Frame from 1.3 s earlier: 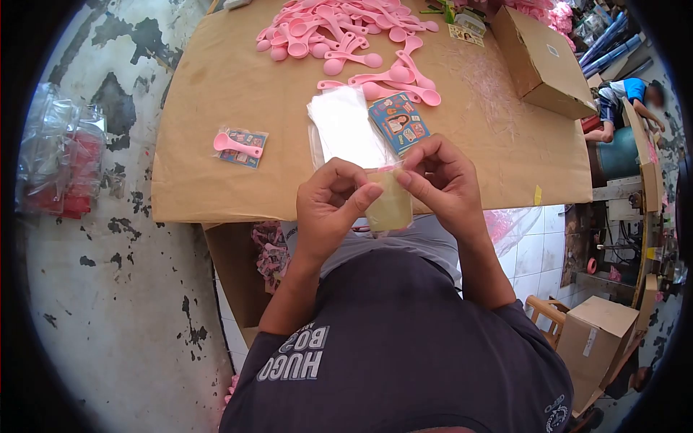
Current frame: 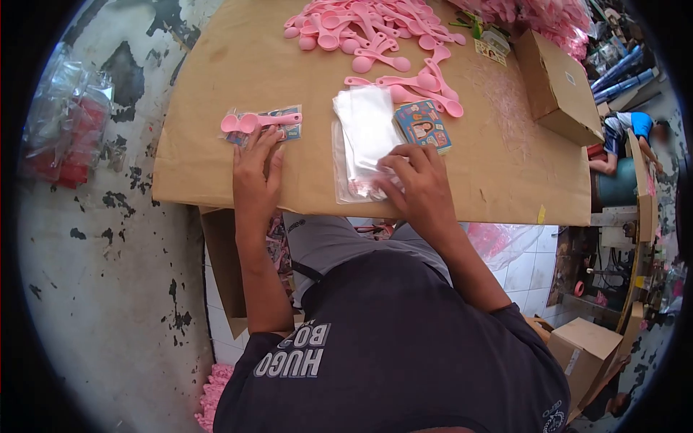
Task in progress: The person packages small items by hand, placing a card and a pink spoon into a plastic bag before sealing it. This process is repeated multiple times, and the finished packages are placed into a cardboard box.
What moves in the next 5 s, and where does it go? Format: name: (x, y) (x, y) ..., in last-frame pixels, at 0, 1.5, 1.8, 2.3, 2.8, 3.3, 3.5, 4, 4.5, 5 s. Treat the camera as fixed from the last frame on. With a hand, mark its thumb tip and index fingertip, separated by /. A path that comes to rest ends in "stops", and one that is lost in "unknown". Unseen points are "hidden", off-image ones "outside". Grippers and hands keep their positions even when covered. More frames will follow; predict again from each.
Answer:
clear plastic bag: (369, 146) (327, 155) (325, 156) (359, 157) (370, 181) (396, 206) (398, 222) (391, 237) (323, 205) (328, 221)
blue illustrated card: (423, 127) (432, 121) (459, 117) (412, 168) (396, 186) (395, 205) (393, 215) (381, 231) (310, 198) (318, 215)
left hand: (278, 148)/(278, 129) (339, 154)/(348, 145) (335, 150)/(347, 147) (364, 146)/(371, 132) (372, 167)/(377, 148) (401, 205)/(400, 171) (388, 205)/(371, 153) (399, 229)/(396, 175) (299, 178)/(312, 148) (309, 195)/(326, 167)
right hand: (385, 177)/(387, 160) (436, 128)/(446, 130) (463, 123)/(464, 120) (420, 179)/(413, 170) (417, 193)/(414, 182) (416, 212)/(406, 198) (412, 227)/(400, 216) (401, 238)/(411, 227) (439, 191)/(442, 183) (400, 75)/(384, 67)

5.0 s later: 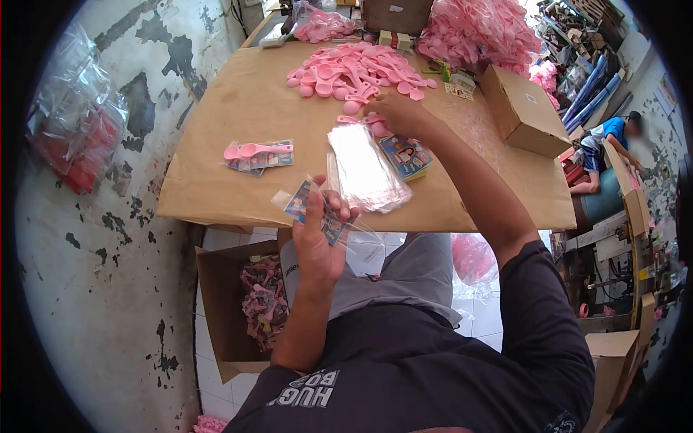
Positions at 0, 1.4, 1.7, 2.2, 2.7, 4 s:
clear plastic bag: (325, 219) (352, 202) (351, 206) (354, 214) (379, 213) (375, 227)
blue illustrated card: (316, 213) (335, 196) (342, 204) (351, 208) (379, 214) (374, 229)
pink plastic spoon: (383, 111) (351, 199) (342, 191) (350, 196) (380, 200) (380, 216)
left hand: (309, 192)/(324, 173) (321, 170)/(336, 152) (337, 180)/(352, 164) (344, 175)/(371, 164) (370, 192)/(375, 175) (376, 211)/(376, 193)
right hand: (382, 112)/(369, 107) (388, 213)/(383, 209) (375, 214)/(386, 200) (385, 209)/(372, 195) (388, 204)/(394, 170) (473, 164)/(473, 163)

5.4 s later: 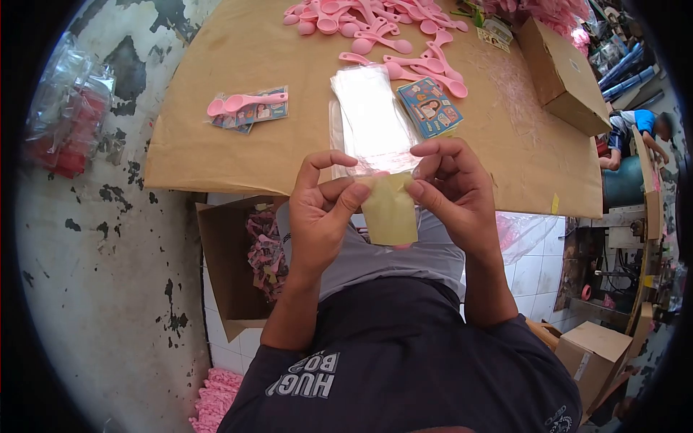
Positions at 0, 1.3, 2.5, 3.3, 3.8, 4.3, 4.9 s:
clear plastic bag: (389, 209) (234, 120) stops
blue illustrated card: (389, 209) (236, 120) stops
pink plastic spoon: (392, 211) (229, 118) stops
clear plastic bag: hidden (365, 125) (352, 148) (325, 141) (339, 149) (337, 153) (366, 144)
blue illustrated card: (430, 106) (430, 106) (430, 106) (388, 160) (396, 168) (392, 168) (382, 148)
left hand: (361, 180)/(353, 160) (338, 168)/(341, 146) (344, 150)/(350, 136) (331, 146)/(334, 128) (359, 152)/(363, 135) (357, 156)/(358, 137) (384, 166)/(384, 144)
right hand: (413, 184)/(415, 151) (388, 151)/(391, 140) (437, 108)/(454, 103) (398, 163)/(393, 160) (403, 171)/(400, 168) (408, 167)/(405, 163) (410, 153)/(416, 148)

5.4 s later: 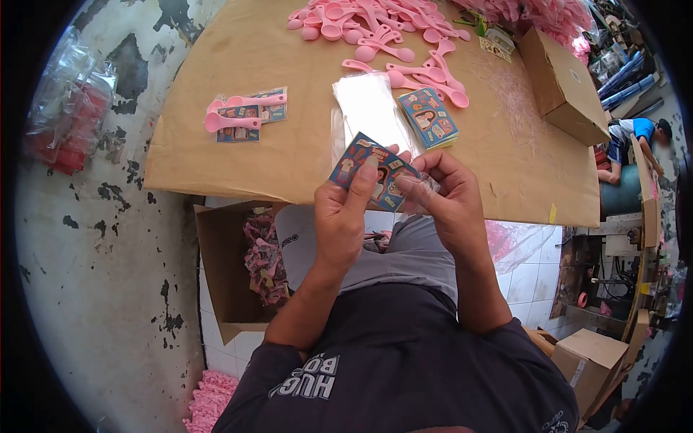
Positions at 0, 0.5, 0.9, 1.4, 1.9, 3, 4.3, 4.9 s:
clear plastic bag: (377, 174) (370, 192) (358, 199) (293, 174) (290, 185) (337, 78) (428, 162) (409, 161)
blue illustrated card: (374, 172) (356, 184) (342, 191) (279, 169) (276, 177) (327, 74) (417, 151) (408, 164)
pink plastic spoon: (447, 73) (447, 73) (447, 73) (447, 73) (439, 64) (405, 124) (426, 147) (406, 170)
left hand: (367, 161)/(387, 144) (345, 161)/(332, 111) (344, 170)/(347, 124) (261, 136)/(277, 119) (258, 146)/(276, 131) (291, 45)/(321, 30) (384, 103)/(413, 99) (416, 140)/(405, 102)
right hand: (405, 175)/(410, 168) (386, 192)/(387, 191) (372, 203)/(390, 205) (428, 170)/(429, 158) (432, 53)/(434, 47) (455, 131)/(458, 130) (439, 151)/(433, 119) (442, 126)/(452, 93)

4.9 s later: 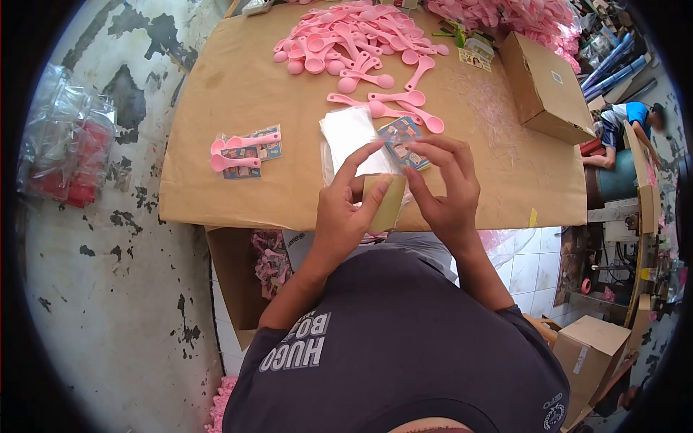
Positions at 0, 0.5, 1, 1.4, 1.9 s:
blue illustrated card: (382, 201) (380, 205) (380, 208) (386, 217) (388, 220)
left hand: (388, 180)/(379, 144) (390, 193)/(385, 147) (386, 201)/(388, 154) (392, 211)/(395, 163) (394, 203)/(391, 156)
right hand: (410, 166)/(416, 139) (403, 162)/(401, 146) (409, 165)/(405, 155) (455, 141)/(461, 131) (413, 167)/(416, 153)

